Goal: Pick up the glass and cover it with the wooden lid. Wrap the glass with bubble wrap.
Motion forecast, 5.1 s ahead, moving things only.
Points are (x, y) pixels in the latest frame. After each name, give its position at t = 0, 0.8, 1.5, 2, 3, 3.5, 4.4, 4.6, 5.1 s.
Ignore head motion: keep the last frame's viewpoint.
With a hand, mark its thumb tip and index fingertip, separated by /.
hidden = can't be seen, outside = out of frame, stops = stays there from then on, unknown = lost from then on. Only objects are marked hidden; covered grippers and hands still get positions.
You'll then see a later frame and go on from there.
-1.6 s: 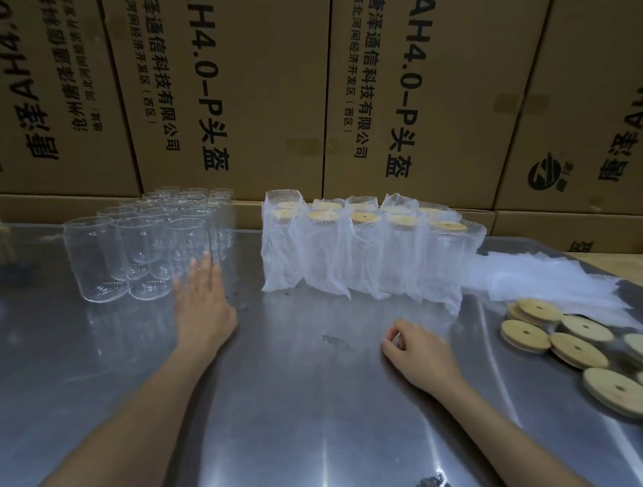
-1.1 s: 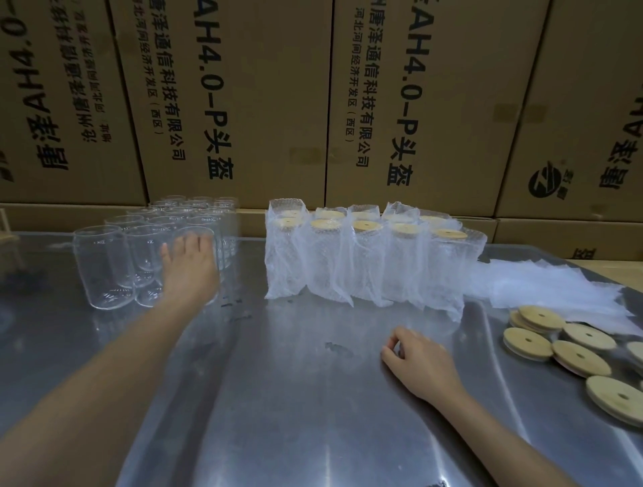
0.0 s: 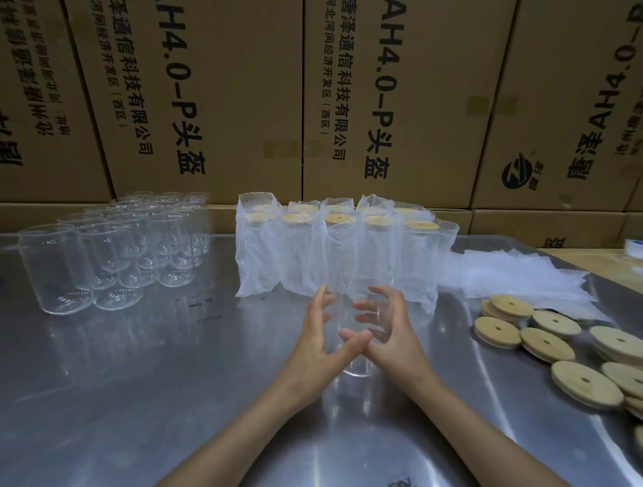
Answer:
clear glass jar: (357, 323) (359, 324) (360, 325) (360, 326) (363, 331) (366, 329) stops
round wooden lid: (497, 331) (497, 331) (398, 336) (422, 273) (366, 274) (370, 273) stops
left hand: (371, 337)/(330, 279) (366, 369)/(345, 317) (366, 370)/(344, 315) (367, 367)/(345, 315) (372, 369)/(349, 322) (372, 372)/(352, 320) stops
right hand: (337, 338)/(363, 289) (424, 319)/(462, 311) (374, 336)/(383, 318) (404, 270)/(418, 255) (347, 286)/(354, 271) (388, 278)/(382, 252) (444, 296)/(461, 296) (449, 297)/(474, 298) (450, 298)/(476, 295)

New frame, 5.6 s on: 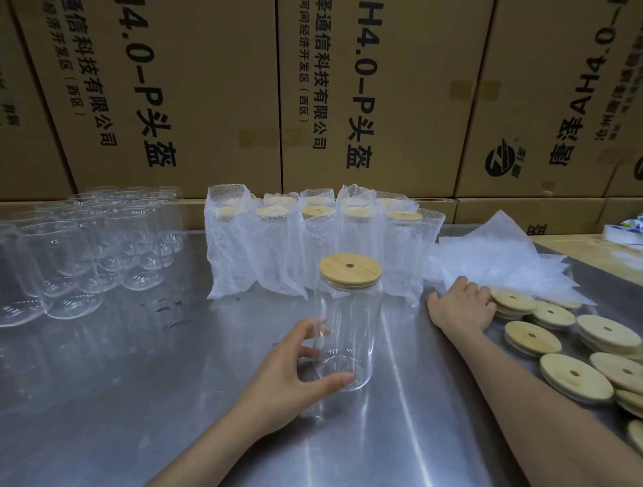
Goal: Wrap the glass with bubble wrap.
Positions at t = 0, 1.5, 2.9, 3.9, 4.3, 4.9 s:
clear glass jar: (348, 332) (346, 335) (354, 324) (389, 310) (358, 308) (327, 309)
round wooden lid: (351, 268) (349, 266) (359, 265) (408, 255) (405, 283) (382, 312)
bubble wrap bag: (490, 256) (293, 294) (288, 330) (258, 353) (229, 353) (220, 350)
left hand: (353, 382)/(333, 322) (248, 268)/(215, 237) (295, 330)/(282, 336) (189, 326)/(181, 288) (319, 355)/(281, 352) (257, 323)/(259, 335)
right hand: (438, 291)/(462, 289) (399, 268)/(383, 250) (341, 304)/(367, 255) (378, 269)/(420, 239) (399, 266)/(398, 270) (364, 287)/(363, 293)

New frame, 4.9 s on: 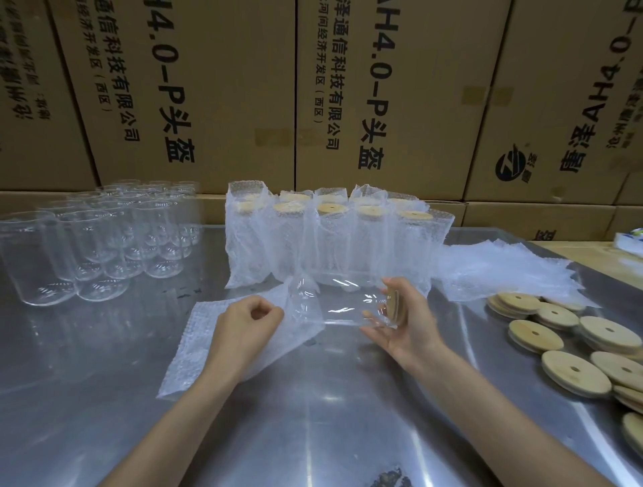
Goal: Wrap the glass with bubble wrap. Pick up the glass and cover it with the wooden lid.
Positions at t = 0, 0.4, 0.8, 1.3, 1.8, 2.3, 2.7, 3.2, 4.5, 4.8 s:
clear glass jar: (342, 299) (327, 305) (338, 299) (332, 313) (329, 306) (328, 289) (356, 300) (345, 332) (246, 260) (243, 264)
round wooden lid: (393, 304) (376, 314) (393, 309) (386, 312) (382, 303) (375, 266) (400, 263) (351, 276) (242, 217) (238, 221)
bubble wrap bag: (241, 333) (266, 309) (306, 296) (321, 315) (319, 309) (313, 294) (340, 300) (344, 327) (243, 257) (237, 261)
left hand: (275, 311)/(277, 321) (351, 333)/(354, 329) (258, 259)/(210, 241) (318, 310)/(311, 296) (301, 303)/(300, 286) (306, 292)/(316, 287) (345, 327)/(335, 299) (361, 363)/(340, 291) (271, 258)/(226, 233) (268, 271)/(217, 248)
right hand: (377, 280)/(375, 285) (354, 290)/(342, 297) (383, 281)/(371, 291) (363, 284)/(344, 296) (380, 268)/(360, 262) (299, 326)/(281, 306) (381, 262)/(352, 259) (326, 319)/(335, 273) (325, 319)/(330, 305) (329, 317)/(332, 303)

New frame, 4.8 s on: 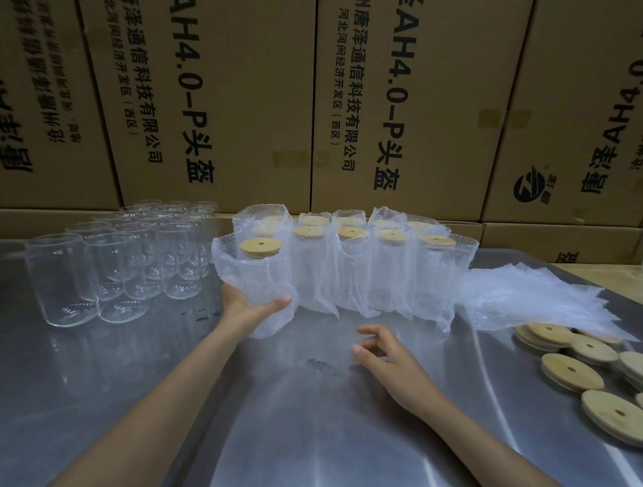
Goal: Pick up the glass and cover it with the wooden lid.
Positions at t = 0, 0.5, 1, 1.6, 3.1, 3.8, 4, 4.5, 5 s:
clear glass jar: (117, 278) (117, 278) (122, 279) (222, 341) (380, 344) (381, 345) stops
round wooden lid: (572, 373) (572, 373) (572, 373) (572, 373) (557, 368) (431, 353) (432, 334) (386, 284) (386, 288)
left hand: (288, 296)/(237, 271) (198, 296)/(165, 256) (137, 271)/(131, 249) (247, 356)/(239, 360) (390, 376)/(361, 332) (391, 377)/(361, 330) (390, 379)/(361, 329) (391, 377)/(365, 333) (392, 378)/(366, 333)
right hand: (352, 346)/(354, 331) (351, 354)/(352, 336) (355, 353)/(354, 337) (323, 392)/(333, 347) (471, 352)/(510, 342) (417, 355)/(414, 338) (419, 332)/(414, 324) (380, 297)/(370, 275) (371, 303)/(372, 283)

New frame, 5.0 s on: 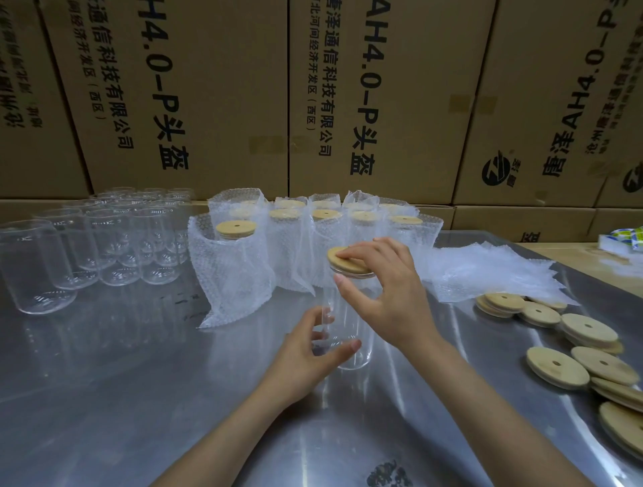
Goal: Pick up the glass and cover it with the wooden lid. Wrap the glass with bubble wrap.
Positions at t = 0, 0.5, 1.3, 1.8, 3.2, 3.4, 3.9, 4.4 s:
clear glass jar: (351, 316) (351, 317) (356, 318) (356, 319) (360, 319) (362, 317) (413, 287) (389, 295)
round wooden lid: (352, 260) (354, 264) (359, 262) (359, 263) (361, 262) (366, 261) (466, 264) (440, 275)
bubble wrap bag: hidden hidden (478, 281) (497, 311) (287, 334) (290, 344) (294, 344) (285, 345)
left hand: (358, 341)/(336, 305) (358, 343)/(336, 302) (361, 343)/(342, 311) (361, 346)/(341, 310) (255, 318)/(240, 334) (253, 333)/(243, 328) (344, 349)/(338, 322) (347, 363)/(315, 362)
right hand: (338, 275)/(340, 257) (337, 278)/(341, 260) (430, 298)/(446, 296) (442, 296)/(444, 303) (354, 301)/(377, 246) (347, 306)/(372, 255) (432, 260)/(468, 257) (417, 268)/(420, 271)

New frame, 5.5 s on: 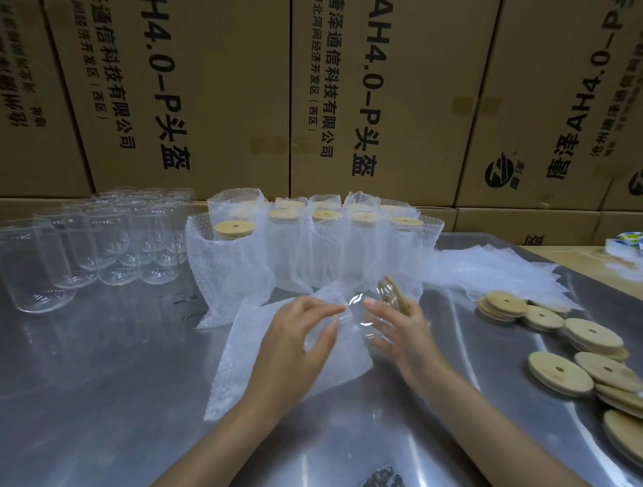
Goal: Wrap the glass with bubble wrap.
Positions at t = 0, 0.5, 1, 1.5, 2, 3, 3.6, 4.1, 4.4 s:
clear glass jar: (347, 319) (364, 314) (358, 319) (356, 315) (345, 318) (353, 310) (327, 286) (364, 309) (378, 315)
round wooden lid: (394, 298) (415, 295) (414, 297) (414, 295) (400, 307) (408, 302) (360, 245) (408, 275) (411, 266)
bubble wrap bag: (281, 351) (307, 342) (328, 327) (329, 322) (325, 332) (337, 323) (321, 301) (357, 314) (373, 312)
left hand: (337, 315)/(348, 305) (245, 271)/(229, 268) (286, 305)/(291, 312) (287, 283)/(323, 300) (312, 295)/(321, 294) (310, 289)/(313, 280) (287, 279)/(304, 279) (346, 321)/(313, 288) (365, 355)/(352, 307)
right hand: (362, 301)/(379, 284) (387, 288)/(388, 279) (385, 290)/(390, 279) (390, 292)/(387, 277) (372, 313)/(368, 279) (386, 298)/(369, 276) (359, 293)/(337, 301) (398, 271)/(370, 264) (394, 277)/(373, 263)

